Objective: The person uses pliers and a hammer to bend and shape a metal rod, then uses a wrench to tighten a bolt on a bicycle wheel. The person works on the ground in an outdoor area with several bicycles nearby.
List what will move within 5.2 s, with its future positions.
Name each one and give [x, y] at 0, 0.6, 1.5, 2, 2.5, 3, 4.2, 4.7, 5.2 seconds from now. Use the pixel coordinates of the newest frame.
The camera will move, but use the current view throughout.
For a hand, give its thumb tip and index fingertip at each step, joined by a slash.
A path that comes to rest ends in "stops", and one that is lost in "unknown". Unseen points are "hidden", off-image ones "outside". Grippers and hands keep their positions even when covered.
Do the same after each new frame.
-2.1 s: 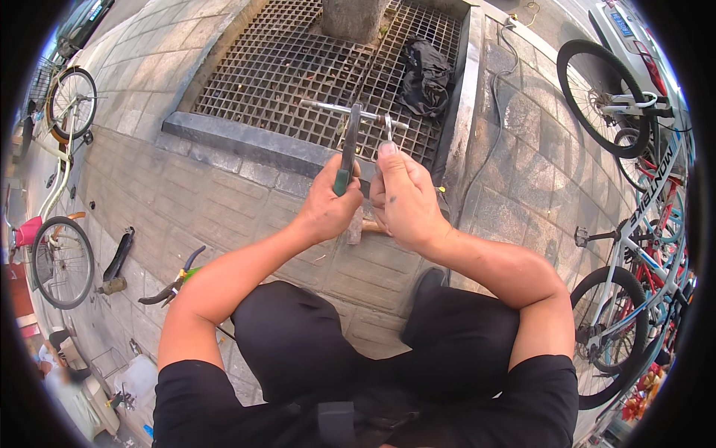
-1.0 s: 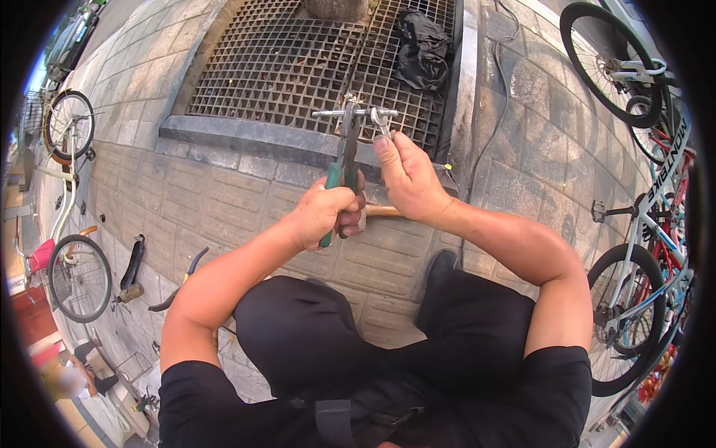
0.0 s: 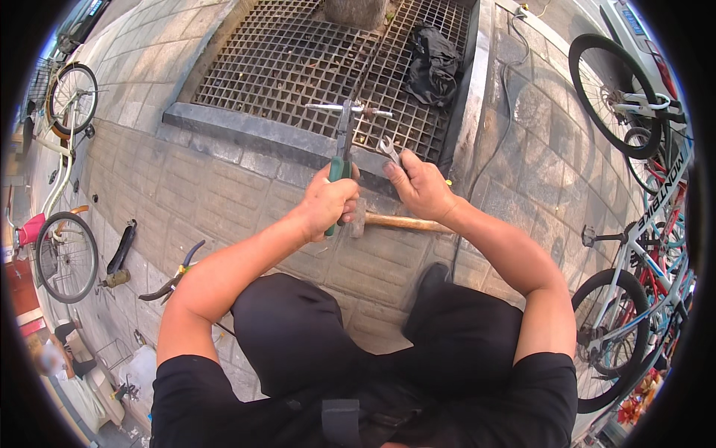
green-handled pliers: [341, 155] [350, 164] [351, 153] [353, 153] [351, 153] [344, 149] [354, 167] [356, 173] [348, 155]
metal axle rod with nut: [349, 109] [368, 118] [364, 119] [367, 120] [364, 118] [356, 112] [380, 123] [382, 126] [361, 104]
silver open-end wrench: [395, 159] [432, 117] [424, 116] [425, 118] [426, 121] [431, 120] [417, 147] [417, 148] [395, 145]
left hand: [354, 192]/[356, 180] [352, 209]/[366, 190] [348, 192]/[352, 174] [350, 192]/[353, 174] [349, 193]/[354, 173] [348, 191]/[352, 172] [343, 223]/[366, 204] [348, 226]/[367, 207] [357, 203]/[366, 194]
right hand: [387, 164]/[400, 169] [403, 137]/[397, 130] [389, 141]/[397, 132] [390, 144]/[399, 133] [390, 145]/[399, 132] [397, 141]/[400, 132] [417, 146]/[418, 177] [416, 147]/[422, 181] [403, 125]/[388, 166]

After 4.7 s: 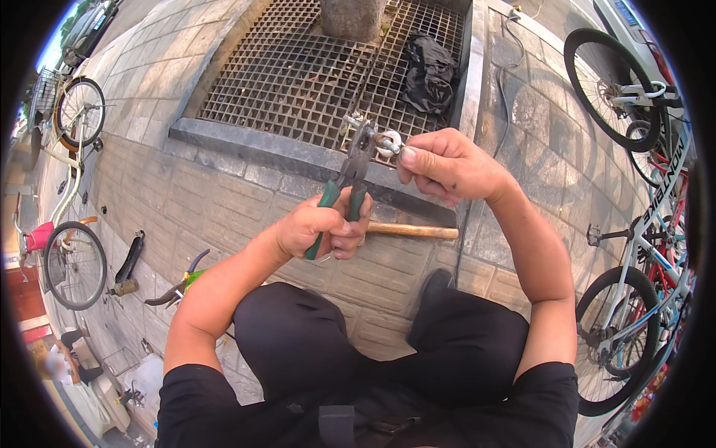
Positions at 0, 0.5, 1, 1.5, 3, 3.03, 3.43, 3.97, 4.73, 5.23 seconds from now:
green-handled pliers: [349, 179] [342, 163] [314, 161] [320, 202] [334, 195] stops
metal axle rod with nut: [371, 133] [351, 114] [315, 118] [316, 173] [320, 174] stops
silver open-end wrench: [405, 152] [382, 150] [379, 207] [385, 271] stops
wooden-handled hammer: [401, 230] [401, 230] [401, 230] [371, 226] [350, 168] [349, 165] [366, 175] [389, 200] stops
left hand: [342, 231]/[361, 212] [351, 209]/[360, 200] [328, 191]/[332, 178] [336, 215]/[335, 213] [346, 206]/[346, 214] stops
right hand: [402, 151]/[412, 184] [389, 130]/[377, 171] [379, 217]/[392, 216] [383, 241]/[389, 229] [341, 170]/[355, 168] [340, 168]/[355, 166] [364, 185]/[372, 173] [346, 170]/[345, 159] [348, 167]/[352, 158] [387, 208]/[389, 196]

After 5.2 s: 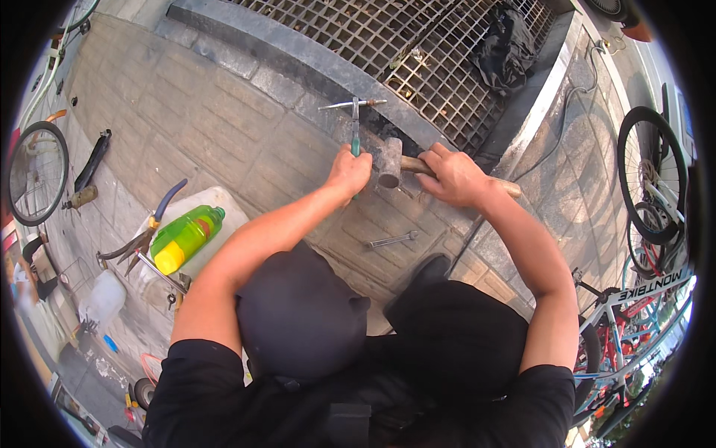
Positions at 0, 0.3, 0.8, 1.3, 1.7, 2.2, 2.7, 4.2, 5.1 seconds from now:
green-handled pliers: [356, 134] [358, 137] [360, 134] [355, 135] [355, 138] [356, 137] [356, 136] [385, 146] [387, 156]
metal axle rod with nut: [354, 103] [354, 105] [355, 104] [353, 103] [353, 107] [352, 106] [353, 106] [408, 113] [414, 126]
wooden-handled hammer: [423, 167] [411, 115] [416, 123] [426, 190] [426, 190] [426, 190] [422, 155] [434, 204] [434, 204]
left hand: [367, 156]/[364, 157] [366, 155]/[363, 157] [366, 156]/[363, 157] [367, 159]/[362, 159] [368, 164]/[364, 161] [366, 160]/[364, 160] [366, 159]/[365, 162] [379, 181]/[386, 167] [380, 189]/[388, 176]
right hand: [421, 176]/[426, 163] [397, 118]/[409, 120] [408, 135]/[423, 131] [398, 125]/[402, 112] [387, 108]/[386, 100] [407, 156]/[414, 141] [421, 168]/[423, 152] [439, 152]/[443, 141] [440, 168]/[454, 158]

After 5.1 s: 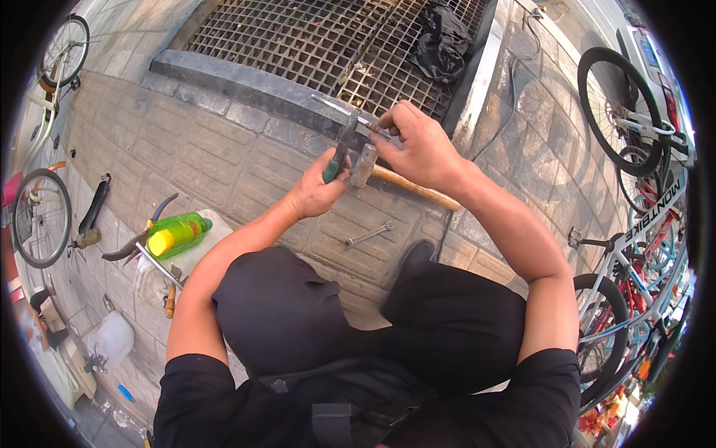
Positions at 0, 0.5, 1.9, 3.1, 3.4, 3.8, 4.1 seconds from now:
green-handled pliers: [341, 150] [339, 147] [359, 125] outside outside outside outside
metal axle rod with nut: [352, 115] [348, 111] [377, 88] outside hidden hidden hidden
left hand: [342, 180]/[346, 168] [338, 180]/[346, 163] [350, 162]/[355, 143] outside outside outside outside
right hand: [376, 138]/[387, 128] [379, 117]/[370, 139] [403, 102]/[397, 129] unknown

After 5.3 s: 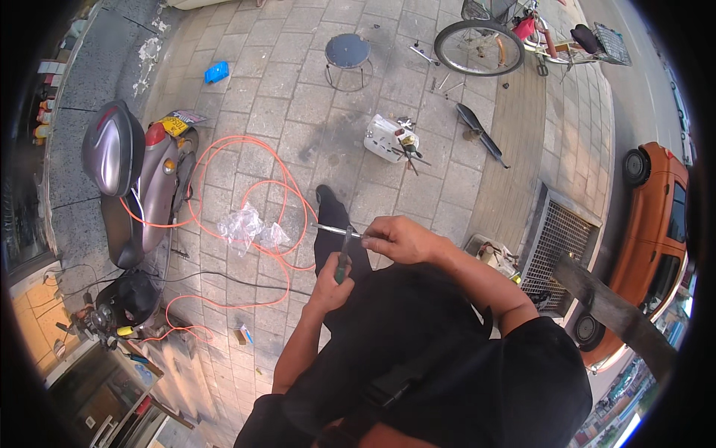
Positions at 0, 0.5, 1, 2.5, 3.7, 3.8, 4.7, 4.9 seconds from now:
green-handled pliers: [343, 256] [289, 135] [334, 46] [464, 297] [512, 296] [504, 302] [497, 285] [491, 299]
metal axle rod with nut: [345, 232] [301, 106] [359, 29] [482, 308] [517, 289] [510, 297] [500, 278] [499, 292]
silver open-end wrench: [482, 306] [482, 306] [482, 306] [482, 306] [477, 303] [475, 303] [467, 301] [463, 297]
left hand: [348, 278]/[347, 266] [282, 156]/[289, 146] [318, 58]/[326, 57] [456, 290]/[458, 292] [503, 310]/[506, 305] [498, 314]/[502, 311] [492, 302]/[496, 296] [485, 307]/[489, 304]
right hand: [367, 244]/[368, 241] [317, 114]/[319, 115] [369, 33]/[368, 44] [474, 325]/[470, 323] [469, 293]/[463, 296] [465, 295]/[460, 297] [459, 293]/[454, 296] [453, 295]/[449, 297]

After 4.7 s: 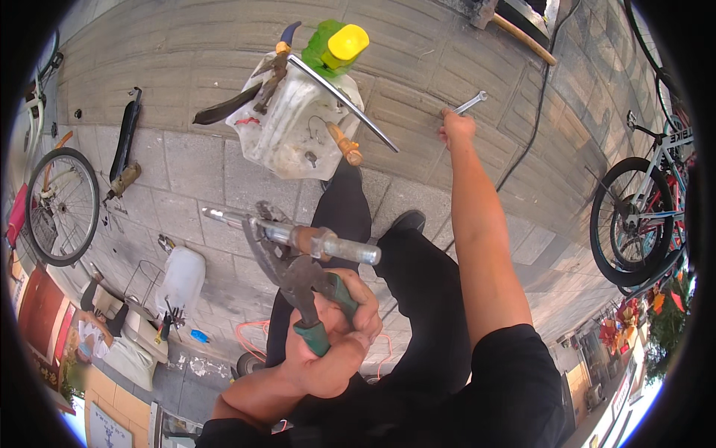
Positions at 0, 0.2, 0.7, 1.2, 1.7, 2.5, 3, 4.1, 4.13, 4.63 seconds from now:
green-handled pliers: [302, 282] [391, 256] [327, 378] [214, 404] [149, 388] [109, 307] [78, 288] [71, 293] [71, 291] [75, 281]
metal axle rod with nut: [291, 236] [384, 185] [305, 358] [199, 392] [139, 380] [103, 299] [69, 282] [63, 284] [63, 283] [71, 269]
silver open-end wrench: [465, 106] [453, 125] [406, 313] [235, 387] [160, 371] [138, 286] [157, 292] [129, 256] stops
round dark-seated wire stool: [142, 302] [142, 302] [142, 302] [142, 302] [142, 302] [139, 307] [156, 309] [145, 298] stops
left hand: [356, 344]/[357, 295] [395, 322]/[393, 300] [354, 398]/[347, 392] [230, 418]/[224, 412] [160, 396]/[155, 389] [115, 316]/[114, 311] [89, 296]/[83, 288] [84, 308]/[80, 294] [83, 307]/[80, 293] [85, 297]/[82, 286]
right hand: [444, 111]/[451, 119] [442, 138]/[444, 142] [395, 324]/[399, 318] [228, 398]/[231, 392] [154, 375]/[154, 367] [132, 292]/[137, 286] [152, 295]/[161, 292] [155, 176]/[156, 157] [156, 171]/[155, 152] [153, 166]/[159, 160]

